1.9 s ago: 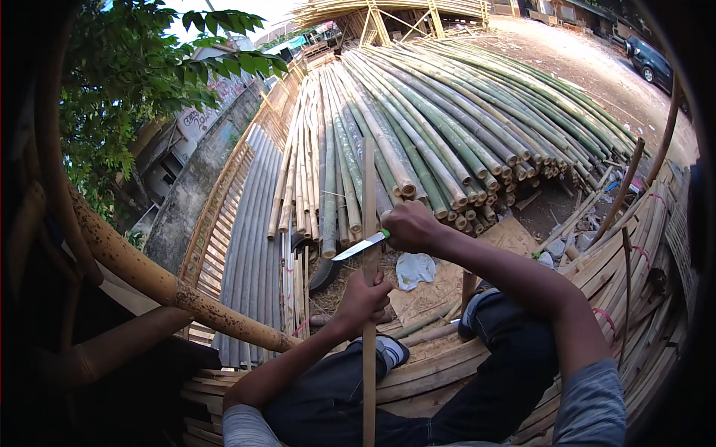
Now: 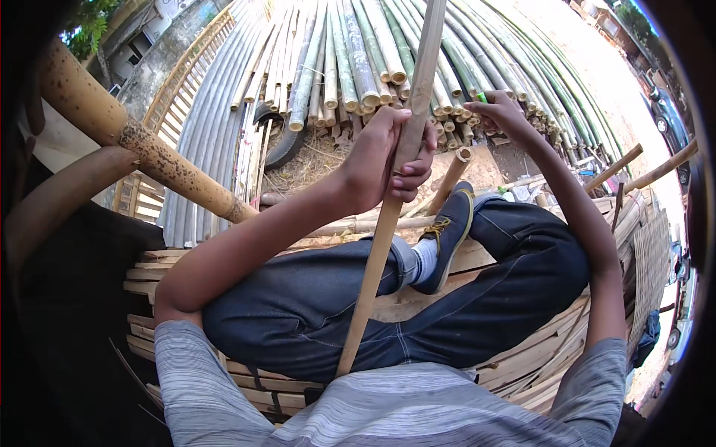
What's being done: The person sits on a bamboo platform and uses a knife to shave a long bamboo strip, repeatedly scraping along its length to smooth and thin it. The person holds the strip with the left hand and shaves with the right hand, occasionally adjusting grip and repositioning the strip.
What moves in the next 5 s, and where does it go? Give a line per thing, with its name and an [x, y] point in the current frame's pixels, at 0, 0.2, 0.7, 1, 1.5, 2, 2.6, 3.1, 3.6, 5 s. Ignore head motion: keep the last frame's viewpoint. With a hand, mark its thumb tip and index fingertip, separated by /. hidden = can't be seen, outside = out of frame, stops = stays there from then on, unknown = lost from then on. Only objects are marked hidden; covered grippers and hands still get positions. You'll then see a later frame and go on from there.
long flat bamboo strip: [399, 179] [376, 142] [366, 124] [372, 119] [361, 137] [363, 149] [357, 149] [357, 155] [352, 155] [354, 137]
green-handled knife: [479, 96] [473, 88] [381, 98] [380, 119] [349, 161] [374, 111] [369, 135] [359, 140] [354, 139] [380, 91]
left hand: [409, 112]/[434, 147] [375, 92]/[404, 118] [353, 119]/[373, 134] [356, 130]/[373, 146] [362, 161]/[362, 171] [363, 162]/[370, 175] [361, 175]/[362, 188] [373, 183]/[360, 193] [367, 191]/[355, 198] [339, 169]/[360, 182]
right hand: [468, 102]/[479, 110] [460, 99]/[468, 110] [402, 106]/[410, 105] [398, 122]/[405, 121] [376, 157]/[382, 154] [369, 131]/[371, 131] [388, 139]/[398, 141] [384, 140]/[393, 141] [379, 134]/[388, 135] [387, 104]/[390, 94]

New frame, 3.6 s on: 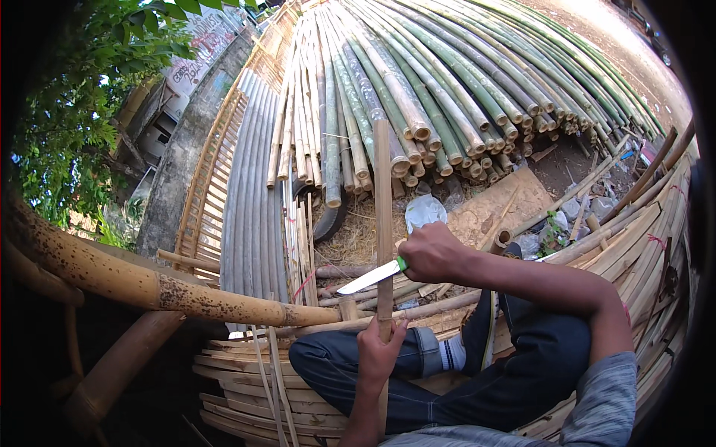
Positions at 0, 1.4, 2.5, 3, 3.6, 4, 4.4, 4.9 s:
green-handled knife: [383, 272] [396, 238] [428, 184] [401, 229] [395, 238] stops
left hand: [403, 322]/[393, 329] [370, 322]/[393, 327] [383, 315]/[402, 321] [378, 313]/[398, 317] [372, 312]/[400, 319] [377, 310]/[400, 316] stops
right hand: [408, 261]/[418, 258] [406, 256]/[408, 237] [429, 205]/[428, 194] [397, 263]/[402, 240] [399, 266]/[400, 239] [399, 265]/[403, 236] [402, 265]/[405, 236] [405, 262]/[404, 238]

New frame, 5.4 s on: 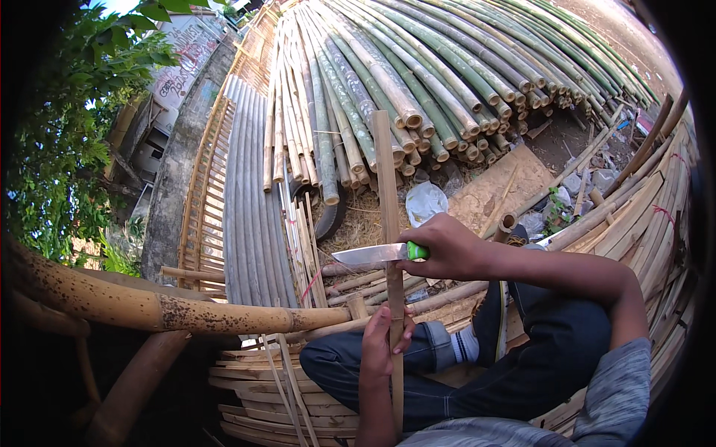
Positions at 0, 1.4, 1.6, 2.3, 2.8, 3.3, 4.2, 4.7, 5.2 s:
long flat bamboo strip: [395, 279] [396, 277] [394, 278] [399, 273] [424, 300] [383, 294] [398, 280] [440, 302] [393, 285]
green-handled knife: [389, 253] [395, 227] [393, 229] [391, 285] [471, 127] [419, 237] [401, 295] [458, 105] [397, 265]
left hand: [380, 307]/[405, 310] [384, 306]/[406, 308] [384, 306]/[406, 305] [422, 310]/[410, 318] [426, 340]/[423, 352] [379, 318]/[398, 315] [412, 311]/[405, 315] [432, 321]/[436, 333] [397, 294]/[405, 307]
right hand: [406, 269]/[403, 250] [404, 258]/[408, 235] [403, 254]/[407, 238] [419, 270]/[428, 263] [461, 135]/[479, 145] [428, 248]/[443, 238] [420, 278]/[424, 268] [465, 126]/[476, 131] [422, 255]/[433, 250]

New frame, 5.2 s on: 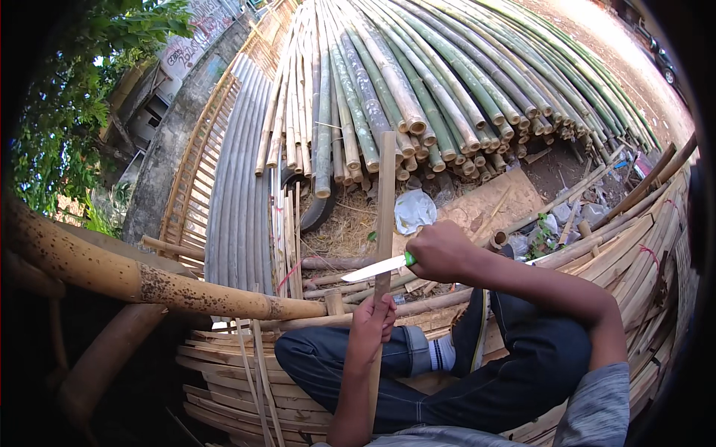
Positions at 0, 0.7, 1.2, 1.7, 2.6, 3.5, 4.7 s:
long flat bamboo strip: [383, 284] [382, 278] [387, 287] [384, 296] [374, 290] [411, 307] [376, 276]
green-handled knife: [389, 265] [385, 256] [428, 173] [379, 288] [400, 246] [432, 148] [380, 283]
left hand: [386, 293]/[391, 308] [389, 288]/[392, 301] [389, 293]/[395, 310] [389, 302]/[392, 313] [378, 300]/[384, 315] [410, 325]/[410, 333] [380, 300]/[385, 306]
right hand: [415, 258]/[426, 254] [409, 243]/[420, 243] [442, 182]/[455, 186] [403, 284]/[417, 280] [422, 245]/[434, 241] [446, 167]/[455, 172] [405, 269]/[414, 264]

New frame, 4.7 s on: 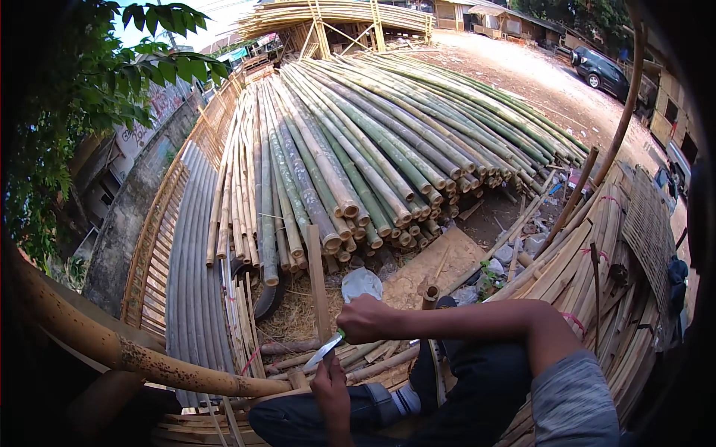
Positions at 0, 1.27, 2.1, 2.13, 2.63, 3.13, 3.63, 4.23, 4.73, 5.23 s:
long flat bamboo strip: [326, 341] [337, 349] [326, 355] [322, 356] [319, 347] [335, 357] [325, 354] [335, 355] [318, 352] [334, 356]
green-handled knife: [330, 345] [332, 316] [396, 222] [385, 235] [325, 349] [358, 255] [321, 345] [378, 235] [320, 348] [355, 231]
left hand: [333, 359]/[339, 365] [341, 363]/[348, 372] [337, 373]/[346, 379] [333, 368]/[342, 375] [327, 361]/[335, 368] [341, 369]/[353, 376] [331, 364]/[335, 366] [340, 374]/[351, 381] [308, 361]/[331, 371] [323, 370]/[343, 380]
right hand: [349, 330]/[356, 326] [348, 319]/[361, 315] [392, 224]/[403, 229] [384, 241]/[398, 243] [342, 341]/[352, 337] [363, 265]/[377, 265] [340, 341]/[351, 337] [370, 243]/[385, 247] [336, 345]/[344, 340] [347, 253]/[360, 255]

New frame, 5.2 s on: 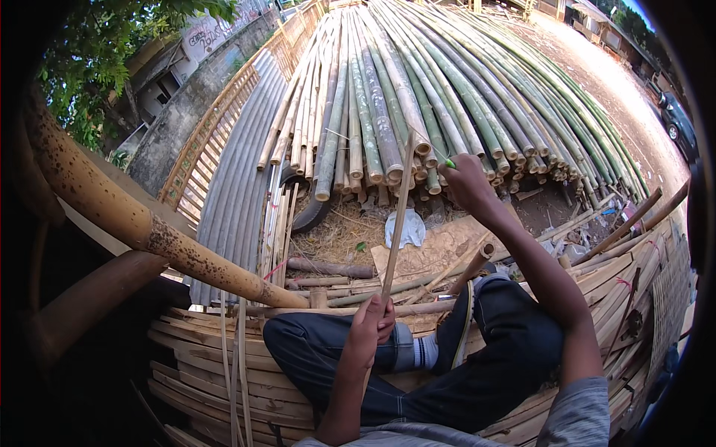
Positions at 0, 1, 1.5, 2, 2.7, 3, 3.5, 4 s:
long flat bamboo strip: [388, 279] [407, 274] [380, 267] [386, 282] [370, 265] [402, 283] [379, 266] [419, 280]
green-handled knife: [445, 160] [451, 171] [375, 259] [453, 129] [368, 254] [442, 146] [375, 254] [476, 159]
left hand: [373, 291]/[387, 308] [392, 280]/[405, 305] [384, 275]/[385, 292] [386, 298]/[387, 315] [376, 270]/[379, 283] [400, 292]/[399, 303] [384, 272]/[386, 289] [413, 306]/[412, 321]
right hand: [432, 178]/[442, 186] [443, 179]/[455, 188] [401, 256]/[411, 256] [456, 151]/[463, 159] [392, 248]/[400, 247] [439, 166]/[445, 172] [398, 249]/[408, 248] [469, 161]/[477, 171]

